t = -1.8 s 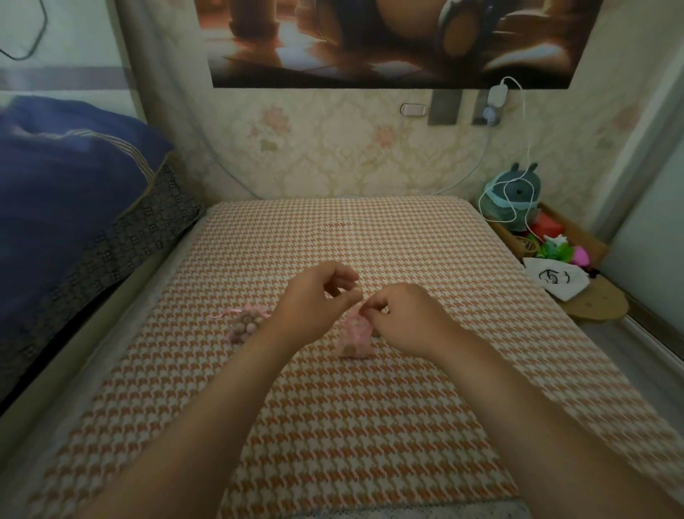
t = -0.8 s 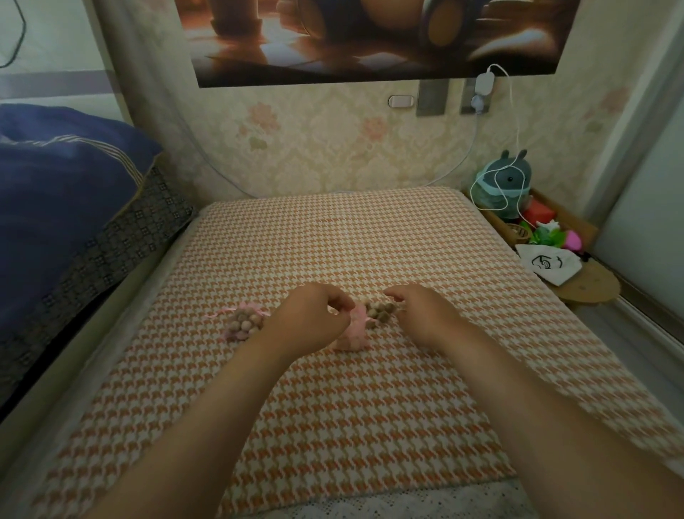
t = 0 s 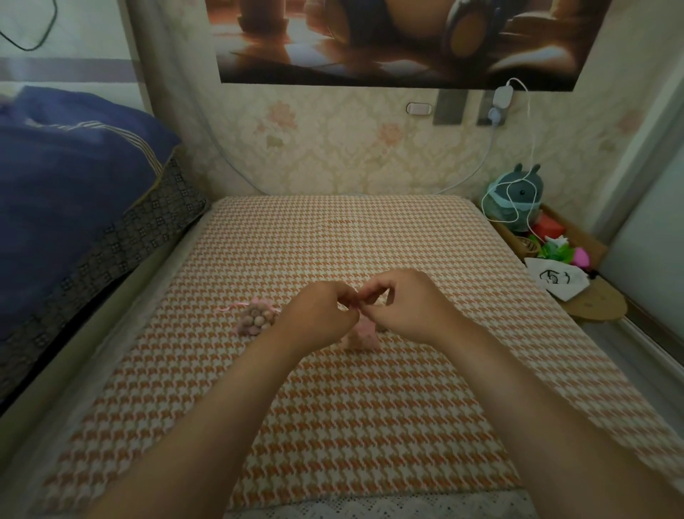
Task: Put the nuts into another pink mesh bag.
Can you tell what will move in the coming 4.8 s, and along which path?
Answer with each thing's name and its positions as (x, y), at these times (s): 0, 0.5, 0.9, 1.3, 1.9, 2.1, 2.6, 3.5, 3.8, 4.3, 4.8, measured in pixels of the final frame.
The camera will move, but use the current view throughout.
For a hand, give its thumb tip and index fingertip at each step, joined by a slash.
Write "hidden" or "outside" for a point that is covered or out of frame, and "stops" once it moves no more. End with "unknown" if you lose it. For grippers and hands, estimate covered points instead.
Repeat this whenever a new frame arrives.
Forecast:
pink mesh drawstring bag: (362, 333) (361, 331) (369, 328) (369, 326) (369, 327) (369, 328) (372, 327) (351, 329) (350, 328) (349, 332) (356, 332)
left hand: (354, 307)/(363, 301) (356, 303)/(362, 299) (346, 305)/(358, 295) (355, 314)/(362, 314) (370, 285)/(372, 283) (378, 303)/(376, 301) (365, 307)/(365, 299) (348, 312)/(354, 302) (342, 310)/(353, 299) (343, 308)/(355, 300) (349, 317)/(364, 303)
right hand: (358, 303)/(355, 297) (364, 302)/(370, 322) (374, 299)/(377, 318) (369, 297)/(368, 312) (377, 301)/(374, 317) (383, 304)/(372, 316) (406, 288)/(383, 292) (395, 314)/(384, 308) (391, 300)/(389, 293) (342, 304)/(341, 300) (354, 301)/(369, 325)

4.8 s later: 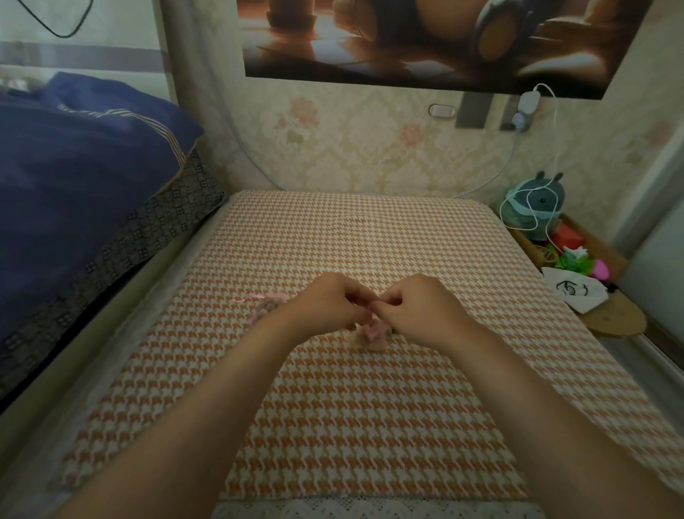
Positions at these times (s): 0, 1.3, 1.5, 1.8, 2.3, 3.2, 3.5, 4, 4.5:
pink mesh drawstring bag: (372, 332) (411, 338) (411, 337) (414, 341) (402, 337) (367, 329) (365, 333) (379, 331) (407, 332)
left hand: (365, 316)/(381, 303) (395, 310)/(390, 306) (411, 296)/(405, 292) (424, 318)/(420, 310) (383, 314)/(396, 312) (361, 313)/(370, 300) (358, 310)/(369, 300) (378, 310)/(388, 303) (382, 319)/(398, 318)
right hand: (371, 300)/(385, 325) (413, 305)/(406, 321) (420, 308)/(405, 314) (424, 311)/(410, 317) (424, 296)/(411, 287) (374, 284)/(377, 281) (356, 305)/(359, 301) (385, 306)/(393, 326) (415, 306)/(427, 327)

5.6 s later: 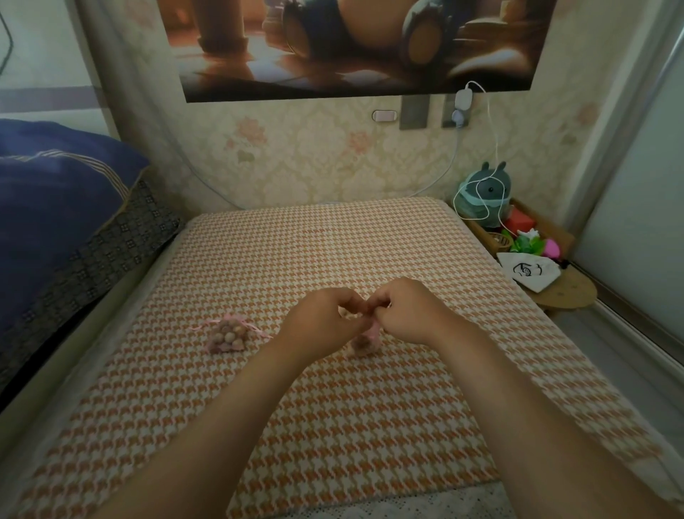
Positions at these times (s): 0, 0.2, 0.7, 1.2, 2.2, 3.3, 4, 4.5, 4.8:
pink mesh drawstring bag: (367, 337) (365, 335) (327, 337) (321, 335) (322, 333) (321, 336) (317, 350) (302, 387) (302, 381)
left hand: (373, 319)/(369, 311) (357, 320)/(361, 311) (315, 321)/(321, 317) (309, 320)/(316, 308) (310, 310)/(319, 302) (312, 312)/(325, 306) (326, 331)/(324, 334) (294, 370)/(295, 350) (283, 375)/(273, 394)
right hand: (379, 309)/(360, 316) (372, 306)/(353, 309) (347, 314)/(338, 307) (339, 322)/(336, 318) (340, 313)/(328, 302) (326, 304)/(315, 305) (324, 323)/(319, 330) (306, 369)/(310, 377) (312, 360)/(317, 374)

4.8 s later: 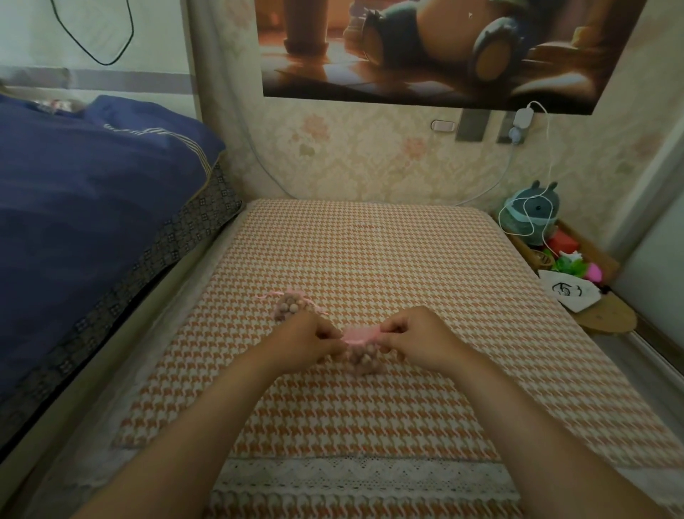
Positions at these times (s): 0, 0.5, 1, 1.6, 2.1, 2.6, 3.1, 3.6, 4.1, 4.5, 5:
left hand: (347, 343)/(338, 358) (327, 331)/(325, 345) (318, 330)/(317, 346) (338, 313)/(336, 326) (358, 317)/(366, 330) (365, 321)/(369, 339) (356, 321)/(363, 342) (353, 341)/(347, 337) (352, 335)/(334, 346) (331, 341)/(328, 345) (349, 326)/(350, 340)
right hand: (372, 335)/(377, 347) (404, 333)/(408, 345) (401, 334)/(403, 346) (401, 328)/(396, 334) (365, 313)/(363, 317) (362, 314)/(359, 317) (355, 341)/(362, 345) (363, 337)/(369, 346) (353, 330)/(351, 330) (347, 331)/(344, 333) (354, 328)/(351, 333)

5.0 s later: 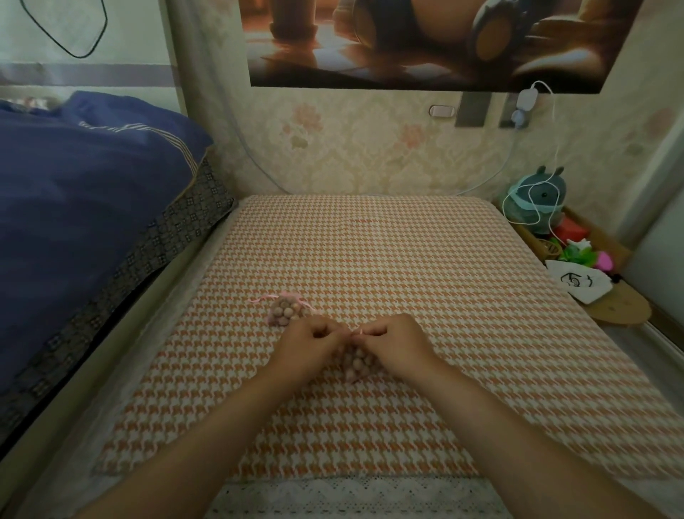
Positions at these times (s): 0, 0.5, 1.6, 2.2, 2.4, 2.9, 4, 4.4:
pink mesh drawstring bag: (360, 360) (364, 357) (363, 358) (370, 360) (368, 361) (371, 367) (374, 356) (369, 355)
left hand: (347, 332)/(348, 347) (340, 324)/(349, 336) (365, 333)/(358, 312) (359, 337)/(365, 324) (360, 335)/(363, 325) (366, 338)/(362, 334) (365, 340)/(364, 348) (349, 334)/(348, 345)
right hand: (352, 333)/(349, 338) (357, 333)/(352, 342) (362, 335)/(356, 335) (365, 331)/(369, 331) (365, 331)/(361, 333) (372, 342)/(366, 346) (381, 347)/(377, 348) (383, 345)/(381, 346)

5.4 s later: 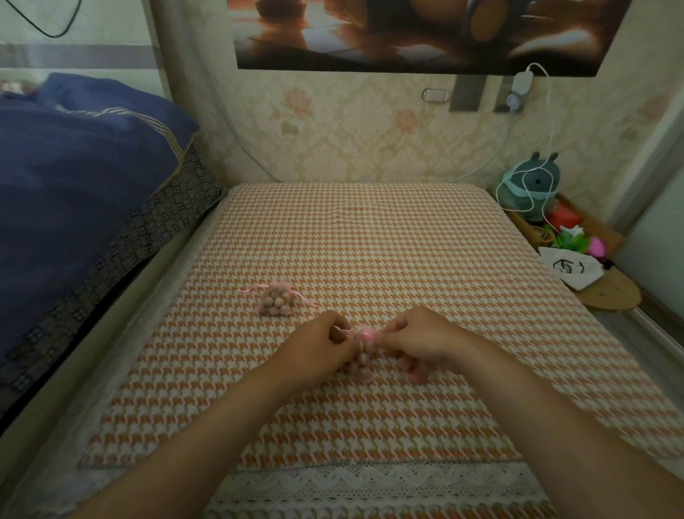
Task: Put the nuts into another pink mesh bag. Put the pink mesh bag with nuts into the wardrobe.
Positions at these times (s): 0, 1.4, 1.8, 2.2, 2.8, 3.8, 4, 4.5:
pink mesh drawstring bag: (362, 353) (386, 319) stops
pink mesh bag of nuts: (277, 301) (269, 299) (276, 301) (277, 320) (305, 357) (301, 367) (304, 369) (298, 365)
left hand: (360, 335)/(350, 329) (260, 291)/(255, 295) (281, 288)/(274, 295) (283, 303)/(285, 301) (311, 351)/(306, 343) (296, 359)/(302, 350) (293, 353)/(302, 350) (289, 325)/(287, 330)
right hand: (372, 342)/(380, 348) (275, 297)/(283, 282) (286, 300)/(279, 288) (298, 321)/(288, 307) (316, 338)/(316, 358) (306, 337)/(320, 371) (310, 347)/(320, 364) (303, 335)/(301, 338)

